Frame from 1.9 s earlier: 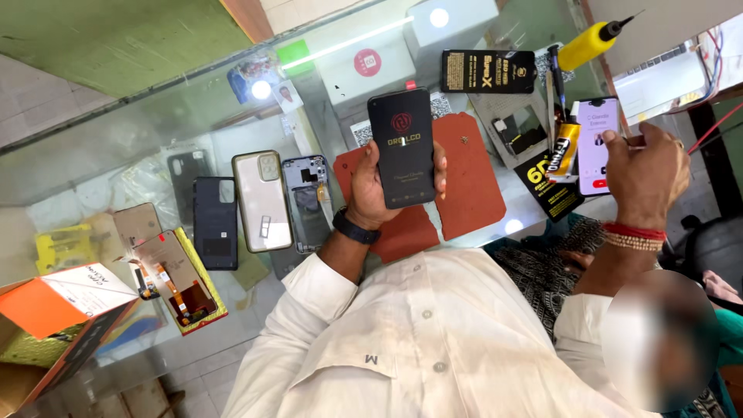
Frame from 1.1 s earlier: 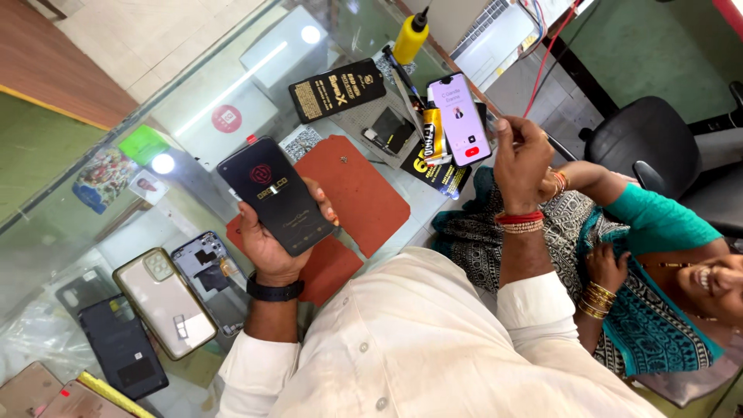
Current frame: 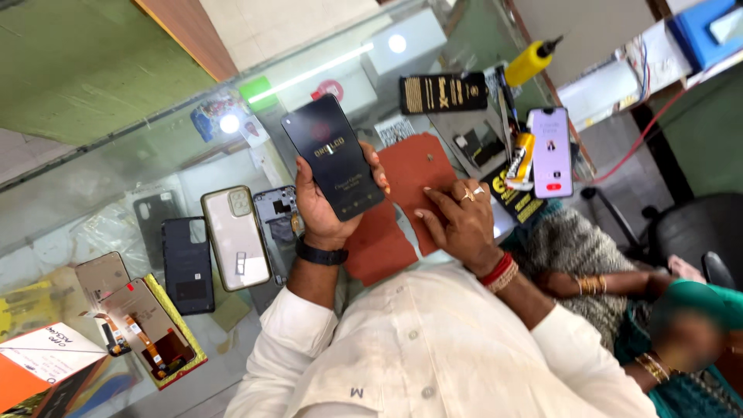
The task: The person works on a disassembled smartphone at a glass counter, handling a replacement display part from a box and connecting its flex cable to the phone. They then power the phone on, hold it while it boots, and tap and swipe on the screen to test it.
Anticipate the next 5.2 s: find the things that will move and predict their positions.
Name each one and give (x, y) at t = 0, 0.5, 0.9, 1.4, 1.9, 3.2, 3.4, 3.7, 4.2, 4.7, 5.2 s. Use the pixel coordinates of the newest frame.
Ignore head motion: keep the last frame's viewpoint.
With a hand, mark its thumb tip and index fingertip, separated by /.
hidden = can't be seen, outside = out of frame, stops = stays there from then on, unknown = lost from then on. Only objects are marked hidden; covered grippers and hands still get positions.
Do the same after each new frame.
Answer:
black smartphone with printed screen film: (333, 157) (336, 154) (341, 154) (354, 161) (370, 172) (380, 174) (377, 175) (376, 175) (377, 173) (375, 169) (369, 168)
left hand: (293, 158)/(360, 146) (297, 153)/(364, 144) (302, 152)/(369, 144) (317, 160)/(380, 152) (335, 169)/(395, 168) (349, 169)/(404, 171) (346, 167)/(401, 169) (345, 167)/(399, 168) (346, 165)/(402, 170) (343, 161)/(403, 169) (338, 162)/(391, 163)
right hand: (419, 210)/(427, 188) (401, 134)/(403, 131) (406, 118)/(411, 120) (476, 181)/(480, 179) (492, 215)/(479, 199) (426, 213)/(430, 181) (416, 202)/(424, 163) (420, 198)/(439, 164) (425, 199)/(437, 171) (440, 215)/(442, 203) (474, 248)/(488, 243)

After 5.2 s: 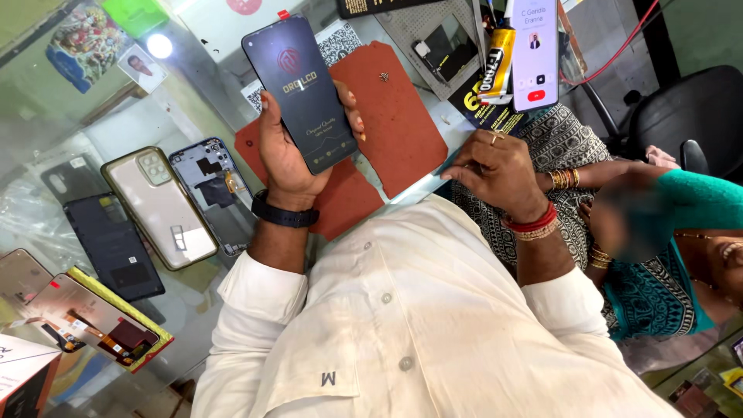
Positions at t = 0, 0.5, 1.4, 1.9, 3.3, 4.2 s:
left hand: (257, 92)/(329, 84) (260, 91)/(332, 85) (257, 99)/(344, 99) (253, 98)/(338, 94) stops
right hand: (444, 174)/(459, 167) (445, 130)/(448, 121) (407, 148)/(407, 139) (406, 147)/(407, 139) (479, 107)/(453, 109) (543, 104)/(482, 108)

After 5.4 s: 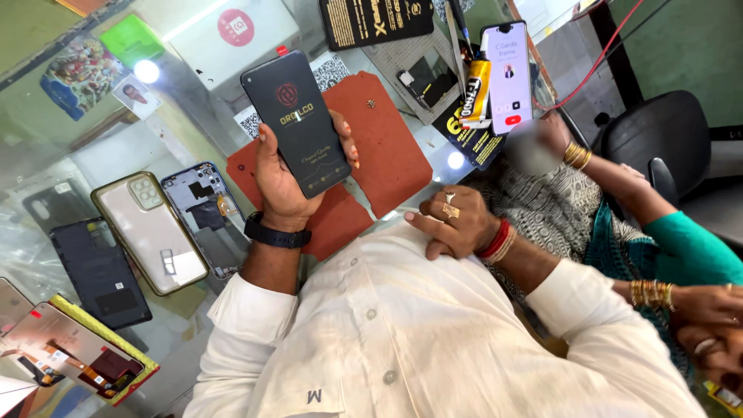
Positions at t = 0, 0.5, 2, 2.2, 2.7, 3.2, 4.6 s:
right hand: (423, 258)/(409, 210) (529, 153)/(439, 162) (452, 157)/(448, 145) (450, 147)/(447, 140) (443, 135)/(451, 162) (422, 134)/(447, 160) (432, 144)/(432, 143)

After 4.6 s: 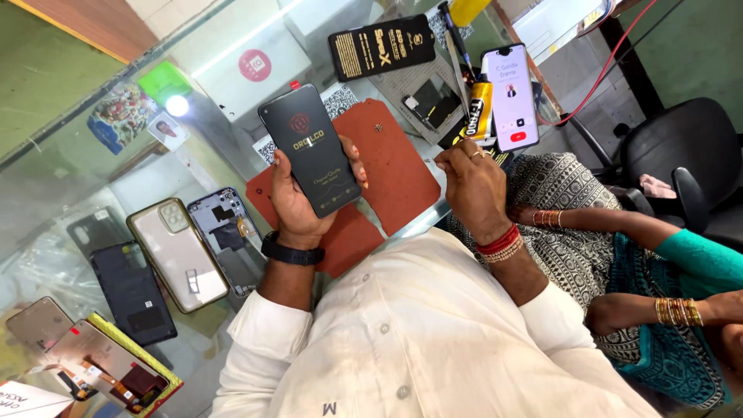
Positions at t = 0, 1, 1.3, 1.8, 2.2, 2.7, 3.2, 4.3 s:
right hand: (442, 162)/(442, 161) (447, 160)/(448, 156) (449, 158)/(451, 157) (439, 158)/(444, 153) (453, 157)/(452, 154) (446, 160)/(447, 157) (456, 151)/(454, 154) (454, 151)/(473, 124)

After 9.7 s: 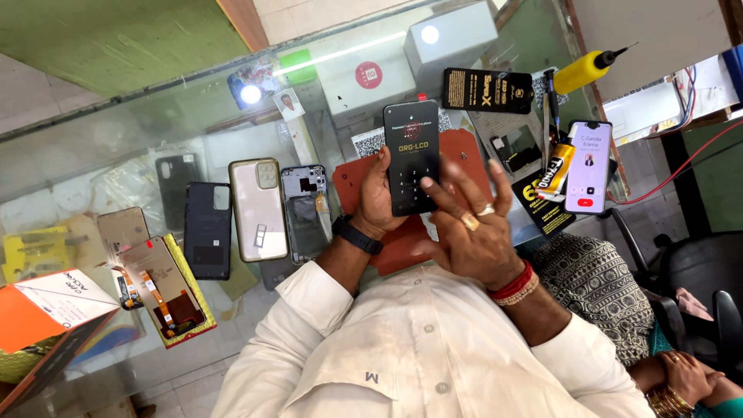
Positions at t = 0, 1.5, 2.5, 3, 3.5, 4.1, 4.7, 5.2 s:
right hand: (409, 244)/(439, 221) (413, 241)/(442, 211) (423, 250)/(439, 201) (400, 258)/(407, 210) (443, 236)/(466, 178) (445, 218)/(465, 170) stops

